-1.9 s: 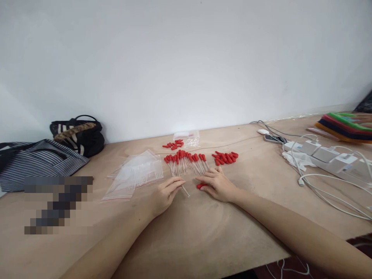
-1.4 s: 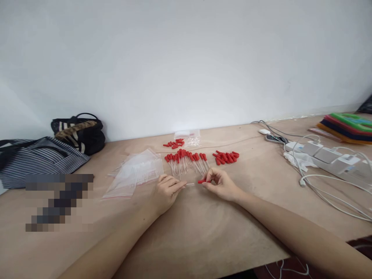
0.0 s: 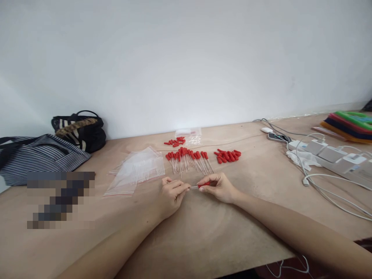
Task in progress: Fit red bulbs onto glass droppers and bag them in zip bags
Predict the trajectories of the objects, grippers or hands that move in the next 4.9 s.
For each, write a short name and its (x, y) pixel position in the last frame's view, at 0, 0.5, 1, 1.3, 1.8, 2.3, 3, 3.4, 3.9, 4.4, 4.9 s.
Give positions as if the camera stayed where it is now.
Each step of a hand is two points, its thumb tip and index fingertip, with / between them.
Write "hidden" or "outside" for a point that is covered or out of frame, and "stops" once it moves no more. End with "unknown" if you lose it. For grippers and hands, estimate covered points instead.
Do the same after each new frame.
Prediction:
clear glass dropper tube: (191, 188) (191, 184) (192, 188) (193, 187) (192, 186) (183, 174) hidden hidden hidden hidden hidden
red rubber bulb: (204, 184) (203, 184) (201, 187) (201, 188) (200, 186) (190, 166) hidden hidden hidden hidden hidden
red rubber bulb: hidden hidden hidden hidden hidden hidden hidden hidden (222, 160) (222, 160) (209, 170)
left hand: (187, 187)/(192, 189) (188, 186)/(193, 186) (190, 188)/(193, 189) (189, 188)/(193, 189) (189, 188)/(192, 188) (182, 177)/(184, 178) (189, 156)/(185, 152) (155, 162)/(154, 161) (166, 161)/(161, 164) (167, 161)/(167, 164) (181, 184)/(190, 183)
right hand: (198, 190)/(197, 187) (198, 190)/(195, 184) (199, 189)/(198, 188) (198, 189)/(198, 189) (198, 188)/(197, 187) (212, 172)/(211, 165) (216, 167)/(216, 165) (223, 158)/(223, 155) (217, 161)/(223, 160) (217, 161)/(221, 162) (212, 171)/(211, 169)

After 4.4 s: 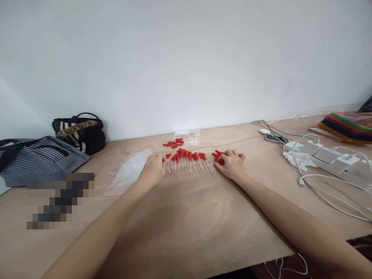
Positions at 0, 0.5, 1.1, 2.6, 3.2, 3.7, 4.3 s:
clear glass dropper tube: hidden (188, 183) (188, 184) (191, 188) (190, 188) (169, 168) hidden
red rubber bulb: (220, 161) (207, 171) (199, 182) (202, 186) (200, 186) (173, 162) hidden
left hand: (166, 162)/(165, 165) (179, 185)/(188, 184) (183, 186)/(189, 186) (188, 190)/(193, 188) (188, 190)/(194, 188) (168, 170)/(170, 170) (167, 162)/(165, 162)
right hand: (214, 162)/(219, 163) (209, 172)/(209, 170) (200, 185)/(196, 185) (197, 192)/(196, 188) (194, 191)/(194, 190) (216, 166)/(216, 161) (219, 163)/(218, 161)

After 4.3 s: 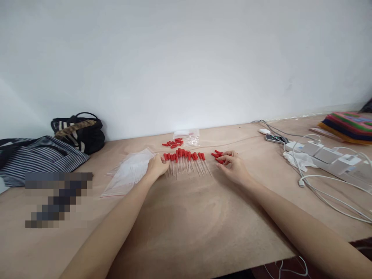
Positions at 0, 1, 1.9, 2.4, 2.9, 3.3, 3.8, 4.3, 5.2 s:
clear glass dropper tube: hidden hidden (184, 184) (185, 184) (188, 188) (188, 189) (188, 187) (189, 188) (172, 170)
red rubber bulb: hidden (223, 159) (195, 182) (199, 179) (198, 186) (196, 188) (198, 187) (199, 186) (179, 164)
left hand: (166, 162)/(164, 162) (155, 162)/(151, 165) (180, 185)/(183, 187) (181, 185)/(185, 187) (183, 188)/(186, 190) (183, 188)/(186, 191) (185, 189)/(188, 191) (185, 190)/(189, 191) (170, 172)/(172, 174)
right hand: (218, 163)/(217, 161) (218, 158)/(219, 158) (196, 185)/(191, 183) (196, 183)/(191, 182) (194, 190)/(190, 190) (193, 192)/(188, 192) (192, 190)/(188, 190) (194, 192)/(193, 188) (202, 177)/(202, 169)

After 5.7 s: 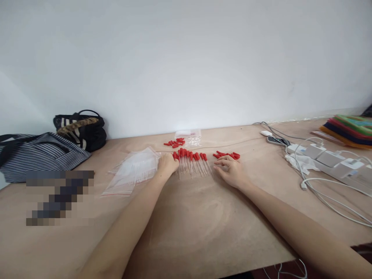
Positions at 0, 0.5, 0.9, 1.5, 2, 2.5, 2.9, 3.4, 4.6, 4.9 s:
clear glass dropper tube: hidden hidden hidden (175, 184) (187, 178) (191, 183) (191, 185) (191, 185) (193, 183) (181, 171)
red rubber bulb: hidden hidden hidden (227, 158) (205, 173) (202, 181) (203, 184) (203, 183) (203, 181) (189, 164)
left hand: (176, 160)/(174, 164) (157, 163)/(156, 164) (163, 165)/(157, 165) (181, 174)/(179, 178) (183, 183)/(187, 184) (186, 186)/(190, 188) (187, 186)/(190, 189) (187, 187)/(191, 190) (189, 186)/(192, 189) (178, 174)/(180, 176)
right hand: (216, 166)/(215, 166) (223, 162)/(221, 163) (227, 160)/(225, 160) (224, 156)/(225, 158) (205, 175)/(200, 171) (200, 184)/(196, 183) (199, 186)/(196, 185) (197, 188)/(194, 187) (198, 183)/(198, 183) (202, 183)/(201, 165)

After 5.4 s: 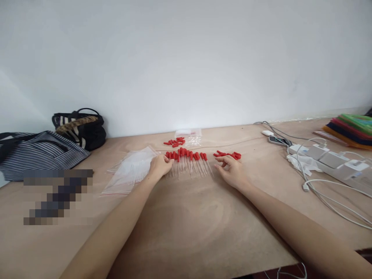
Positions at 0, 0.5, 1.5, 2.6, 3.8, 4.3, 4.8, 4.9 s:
clear glass dropper tube: hidden hidden (190, 182) (190, 185) (189, 185) (189, 185) (170, 165) hidden
red rubber bulb: hidden hidden hidden (200, 183) (199, 183) (199, 183) (174, 159) hidden
left hand: (172, 161)/(169, 162) (158, 164)/(156, 164) (180, 185)/(191, 182) (186, 186)/(188, 187) (187, 185)/(189, 188) (188, 185)/(189, 189) (169, 167)/(172, 169) (164, 163)/(166, 164)
right hand: (215, 165)/(215, 162) (222, 160)/(221, 159) (217, 155)/(218, 156) (199, 186)/(196, 186) (191, 187)/(191, 186) (190, 187)/(190, 187) (209, 173)/(209, 167) (210, 171)/(209, 167)

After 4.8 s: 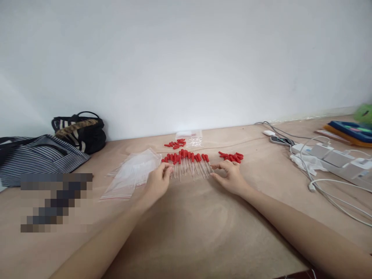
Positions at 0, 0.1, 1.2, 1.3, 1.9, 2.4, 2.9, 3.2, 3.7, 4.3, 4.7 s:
red rubber bulb: hidden hidden hidden hidden (228, 156) (215, 158) (205, 185) (203, 182) stops
left hand: (170, 169)/(173, 171) (165, 165)/(167, 166) (158, 166)/(155, 168) (156, 164)/(153, 167) (184, 190)/(185, 193) (188, 188)/(187, 191) (184, 184)/(188, 187) (185, 185)/(189, 188) (187, 187)/(190, 188) stops
right hand: (212, 174)/(211, 168) (213, 172)/(211, 168) (226, 159)/(224, 159) (230, 156)/(228, 156) (225, 154)/(224, 155) (220, 160)/(218, 159) (204, 186)/(202, 186) (203, 184)/(202, 185) (203, 184)/(200, 184) (199, 187)/(197, 187) (199, 188)/(197, 184)

